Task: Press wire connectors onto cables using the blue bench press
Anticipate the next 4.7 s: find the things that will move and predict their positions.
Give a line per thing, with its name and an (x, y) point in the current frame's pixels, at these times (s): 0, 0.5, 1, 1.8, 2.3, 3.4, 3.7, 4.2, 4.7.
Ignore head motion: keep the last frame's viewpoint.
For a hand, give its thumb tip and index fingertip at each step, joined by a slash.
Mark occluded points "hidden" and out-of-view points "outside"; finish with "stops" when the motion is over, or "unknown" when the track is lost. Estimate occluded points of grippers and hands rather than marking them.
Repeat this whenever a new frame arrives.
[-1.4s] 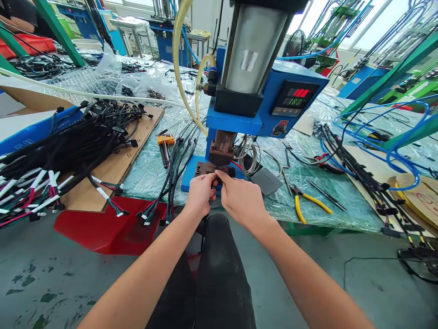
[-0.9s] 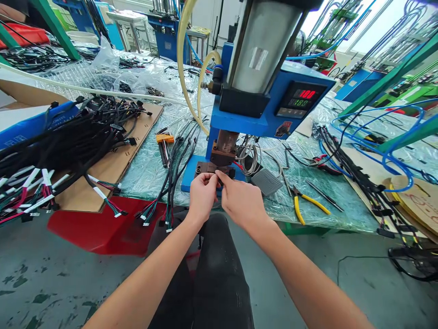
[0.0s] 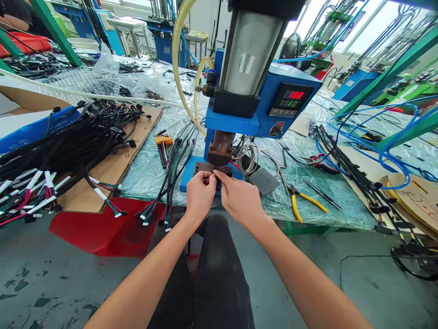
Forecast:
black sleeved cable with connector: (205, 192) (208, 195) (217, 233) (216, 238) (212, 214) (202, 198) stops
left hand: (215, 176)/(217, 179) (221, 185)/(220, 191) (233, 226)/(234, 224) (230, 228)/(232, 230) (228, 204)/(225, 208) (218, 176)/(216, 179) stops
right hand: (225, 184)/(216, 171) (234, 183)/(227, 174) (240, 217)/(237, 221) (239, 217)/(242, 229) (236, 199)/(231, 200) (225, 183)/(215, 171) stops

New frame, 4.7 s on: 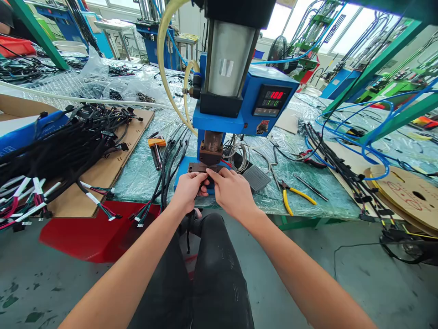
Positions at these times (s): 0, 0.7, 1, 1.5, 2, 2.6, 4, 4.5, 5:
black sleeved cable with connector: (196, 196) (198, 194) (199, 195) (200, 193) (198, 192) (200, 192) (200, 194) (202, 214) (199, 266)
left hand: (210, 173)/(208, 178) (209, 173)/(207, 179) (210, 173)/(208, 179) (210, 172)/(207, 179) (210, 172)/(207, 179) (210, 172)/(207, 178) (210, 173)/(207, 179) (215, 191)/(211, 201) (215, 248)/(215, 251)
right hand: (217, 182)/(208, 169) (218, 181)/(208, 169) (216, 180)/(208, 169) (219, 179)/(212, 166) (254, 181)/(256, 172) (253, 185)/(258, 176) (251, 190)/(259, 176) (252, 193)/(258, 177) (213, 241)/(208, 237)

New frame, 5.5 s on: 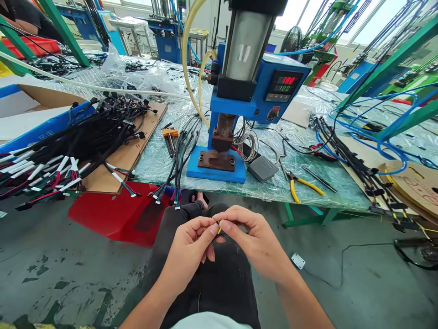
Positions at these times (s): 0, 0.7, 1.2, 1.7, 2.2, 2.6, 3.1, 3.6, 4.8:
black sleeved cable with connector: (209, 239) (206, 235) (203, 232) (192, 226) (211, 218) (150, 255) (96, 215) (163, 169) hidden
left hand: (221, 222)/(221, 228) (218, 228)/(218, 229) (212, 225)/(211, 222) (196, 209)/(197, 209) (194, 247)/(195, 221) (148, 265)/(157, 262) (99, 207)/(118, 196) (172, 148)/(177, 145) (177, 176)/(176, 164)
right hand: (220, 220)/(211, 221) (236, 202)/(221, 204) (224, 210)/(220, 200) (198, 237)/(190, 221) (206, 220)/(200, 220) (224, 202)/(217, 192) (229, 213)/(221, 207) (238, 222)/(230, 213) (248, 221)/(240, 214)

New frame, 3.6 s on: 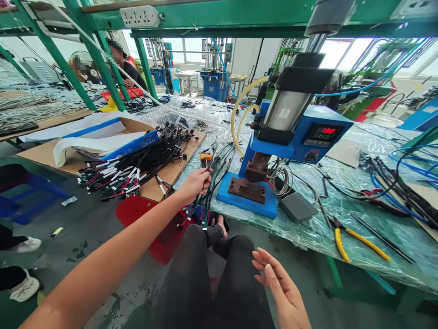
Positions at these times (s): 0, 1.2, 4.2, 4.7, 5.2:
black sleeved cable with connector: hidden hidden outside hidden (310, 305)
small bundle of black cables with white plugs: (214, 178) (209, 185) (232, 188) stops
left hand: (210, 174)/(214, 172) (208, 198)/(209, 187) unknown
right hand: (266, 264)/(256, 251) (278, 265)/(267, 255) outside unknown

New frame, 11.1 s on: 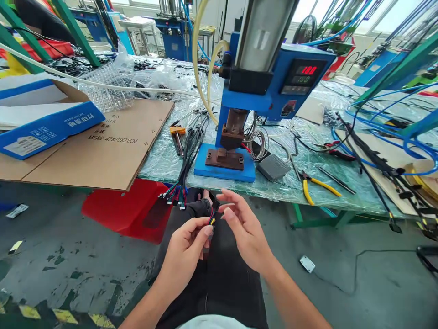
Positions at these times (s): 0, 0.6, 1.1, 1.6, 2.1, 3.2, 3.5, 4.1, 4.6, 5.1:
black sleeved cable with connector: (207, 236) (195, 225) (200, 227) (200, 225) (204, 227) (203, 225) (209, 228) (209, 230) (212, 234) (212, 235)
left hand: (211, 224)/(212, 221) (200, 212)/(205, 215) (207, 220)/(206, 212) (206, 216)/(208, 215) (213, 222)/(211, 217) (211, 218)/(209, 214) (214, 223)/(212, 218) (215, 224)/(214, 222) (220, 228)/(218, 226) (219, 223)/(217, 234)
right hand: (226, 209)/(220, 195) (223, 203)/(215, 195) (229, 202)/(221, 194) (229, 203)/(219, 190) (227, 203)/(219, 194) (225, 205)/(222, 199) (223, 208)/(215, 200) (219, 220)/(214, 224) (222, 216)/(219, 221) (221, 215)/(215, 219)

